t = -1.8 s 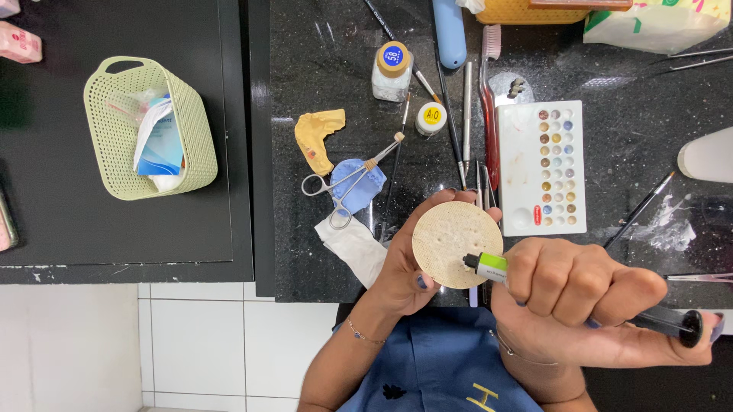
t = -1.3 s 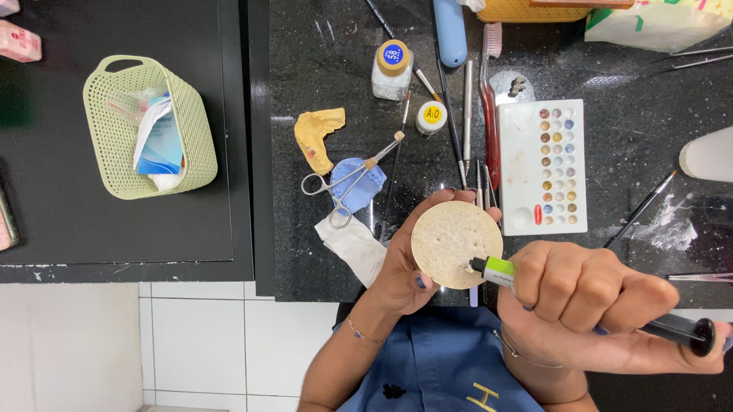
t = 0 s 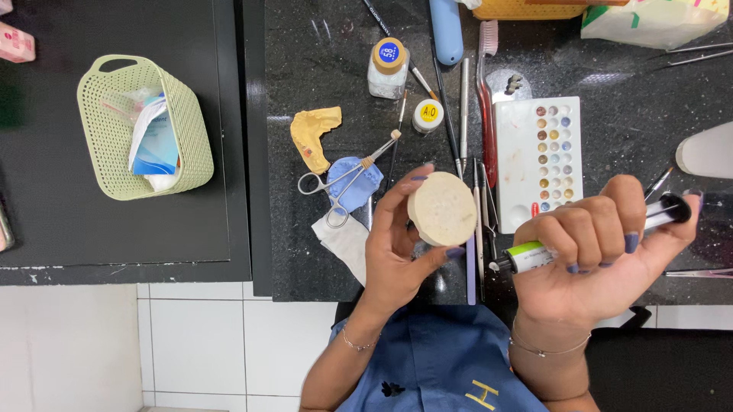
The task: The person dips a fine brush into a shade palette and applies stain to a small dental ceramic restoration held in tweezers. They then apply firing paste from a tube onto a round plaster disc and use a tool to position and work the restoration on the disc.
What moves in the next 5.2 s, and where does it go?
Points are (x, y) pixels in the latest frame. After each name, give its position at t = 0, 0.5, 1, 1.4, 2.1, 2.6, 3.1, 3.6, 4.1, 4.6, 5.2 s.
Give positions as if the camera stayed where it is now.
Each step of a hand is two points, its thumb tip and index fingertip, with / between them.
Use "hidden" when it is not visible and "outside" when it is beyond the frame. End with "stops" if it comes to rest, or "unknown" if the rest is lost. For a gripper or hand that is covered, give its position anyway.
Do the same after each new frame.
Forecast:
round beige plaster disc: (443, 209) (432, 189) (436, 181) stops
green and black paste syringe: (586, 238) (603, 234) (586, 227) (583, 234) (569, 230) (567, 227) (557, 217) (604, 160) (614, 173) stops
left hand: (456, 250)/(421, 180) (444, 219)/(422, 169) (468, 243)/(443, 195) (494, 300)/(462, 229) (480, 290)/(448, 229) (468, 281)/(437, 233) (454, 272)/(433, 239) (419, 269)/(407, 191) (355, 256)/(334, 185) (347, 249)/(323, 190) (378, 271)/(373, 241)
right hand: (700, 205)/(631, 242) (711, 206)/(646, 238) (696, 208)/(626, 233) (681, 210)/(628, 239) (659, 203)/(608, 239) (664, 206)/(601, 235) (659, 184)/(592, 222) (586, 172)/(623, 130) (582, 184)/(611, 160) (502, 184)/(503, 171) (646, 187)/(644, 173)

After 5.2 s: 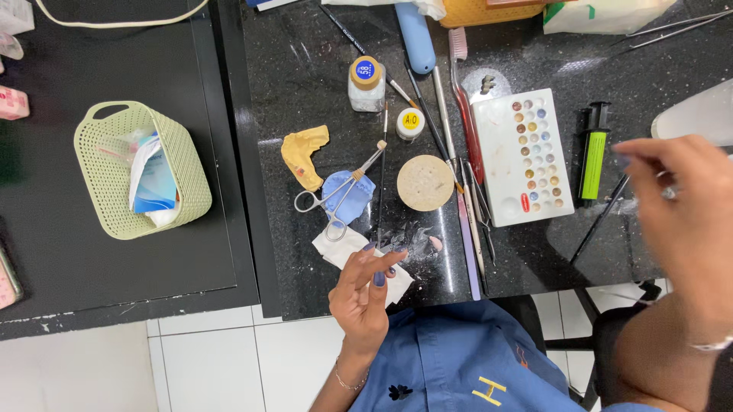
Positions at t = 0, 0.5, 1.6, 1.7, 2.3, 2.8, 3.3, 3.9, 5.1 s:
curved metal tweezers: (685, 26) (682, 27) (537, 239) (527, 244) (523, 256) (509, 256) (484, 260) (477, 267) (519, 235)
left hand: (379, 274)/(371, 246) (374, 268)/(364, 240) (387, 293)/(385, 216) (391, 294)/(386, 216) (396, 306)/(387, 225) (408, 318)/(392, 233) (405, 294)/(388, 216) (410, 291)/(398, 230) (437, 205)/(402, 151)
right hand: (624, 161)/(619, 149) (672, 31)/(652, 21) (527, 241)/(496, 213) (521, 251)/(494, 218) (514, 251)/(510, 218) (507, 263)/(505, 244) (482, 265)/(470, 250) (477, 272)/(463, 263) (516, 243)/(510, 226)

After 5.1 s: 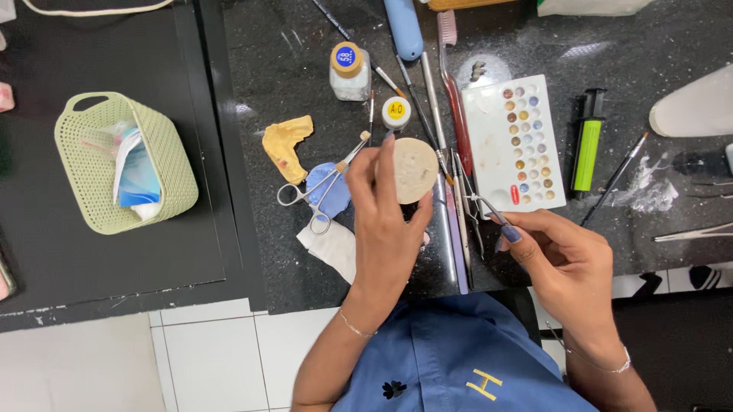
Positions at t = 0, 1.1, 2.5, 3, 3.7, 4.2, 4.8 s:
round beige plaster disc: (408, 171) (426, 217) (418, 221) (414, 221) (419, 222) stops
curved metal tweezers: (508, 228) (499, 242) (495, 248) (495, 249) (499, 248) (500, 245) (504, 243)
left hand: (428, 196)/(390, 140) (434, 232)/(405, 182) (430, 232)/(397, 189) (426, 231)/(392, 191) (431, 236)/(397, 190) stops
right hand: (509, 234)/(504, 217) (500, 244)/(499, 223) (501, 255)/(496, 235) (500, 258)/(496, 238) (505, 256)/(501, 237) (506, 253)/(502, 236) (520, 256)/(508, 237)

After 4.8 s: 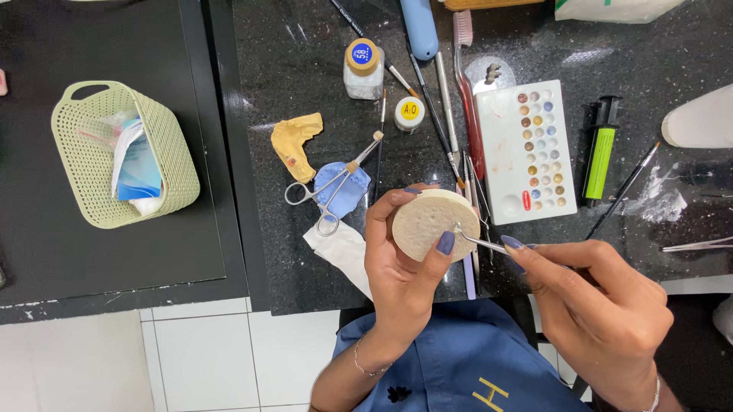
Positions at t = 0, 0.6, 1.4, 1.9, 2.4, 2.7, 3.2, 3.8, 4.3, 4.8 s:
left hand: (447, 242)/(414, 195) (449, 241)/(414, 195) (446, 243)/(412, 194) (444, 244)/(409, 195) (450, 253)/(410, 204) (449, 251)/(408, 204) (447, 249)/(407, 204) (448, 255)/(407, 204) stops

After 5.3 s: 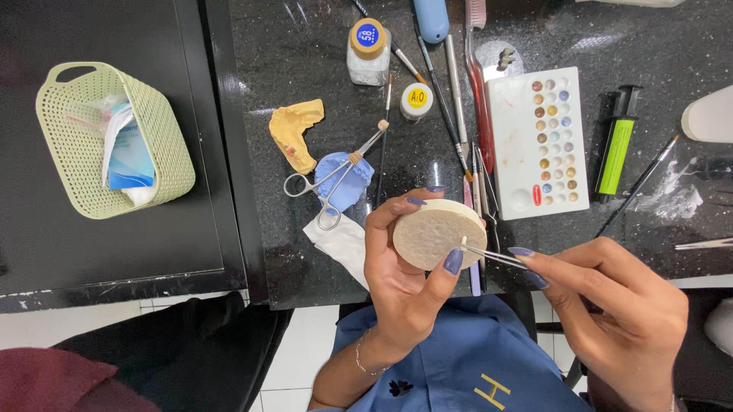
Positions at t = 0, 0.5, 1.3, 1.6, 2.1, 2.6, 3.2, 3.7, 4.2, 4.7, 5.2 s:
round beige plaster disc: (440, 236) (438, 235) (437, 237) (439, 238) (439, 239) (440, 240) (437, 241) (443, 242) (437, 226) (427, 228) (405, 232)
curved metal tweezers: (527, 265) (530, 269) (535, 273) (532, 274) (534, 275) (534, 276) (534, 279) (534, 278) (564, 200) (556, 187) (547, 177)
left hand: (455, 258)/(415, 204) (456, 257)/(414, 204) (455, 259)/(412, 206) (456, 260)/(412, 207) (455, 261)/(412, 206) (455, 261)/(415, 206) (455, 262)/(414, 209) (458, 264)/(417, 211) (447, 246)/(402, 167) (432, 253)/(381, 183) (417, 263)/(385, 199)
right hand: (548, 280)/(536, 249) (550, 283)/(540, 253) (554, 286)/(544, 256) (552, 287)/(542, 258) (554, 288)/(543, 257) (552, 291)/(541, 260) (550, 292)/(544, 263) (555, 288)/(548, 260) (560, 206)/(565, 181) (527, 189)/(544, 158) (534, 183)/(541, 155)

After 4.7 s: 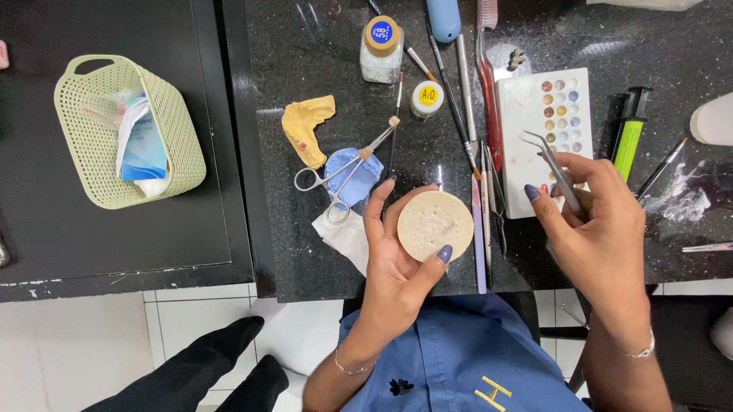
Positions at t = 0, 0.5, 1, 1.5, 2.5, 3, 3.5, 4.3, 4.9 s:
round beige plaster disc: (435, 227) (414, 231) (417, 222) (409, 223) (393, 224) (387, 253) (395, 224) (460, 246) (481, 248)
green and black paste syringe: (628, 144) (628, 144) (628, 144) (628, 144) (628, 144) (628, 144) (622, 149) (603, 240) (593, 234)
curved metal tweezers: (567, 188) (559, 177) (675, 135) (507, 188) (445, 159) (453, 176) stops
left hand: (441, 252)/(390, 182) (425, 262)/(394, 197) (412, 249)/(374, 189) (377, 230)/(380, 190) (400, 262)/(370, 190) (368, 290)/(378, 207) (371, 246)/(386, 179) (466, 301)/(437, 201) (492, 307)/(462, 213)
right hand: (536, 191)/(554, 160) (543, 185)/(551, 157) (641, 142)/(672, 135) (526, 217)/(519, 165) (458, 188)/(445, 148) (448, 197)/(440, 159) (616, 136)/(663, 98) outside/(636, 259) (712, 175)/(638, 238)

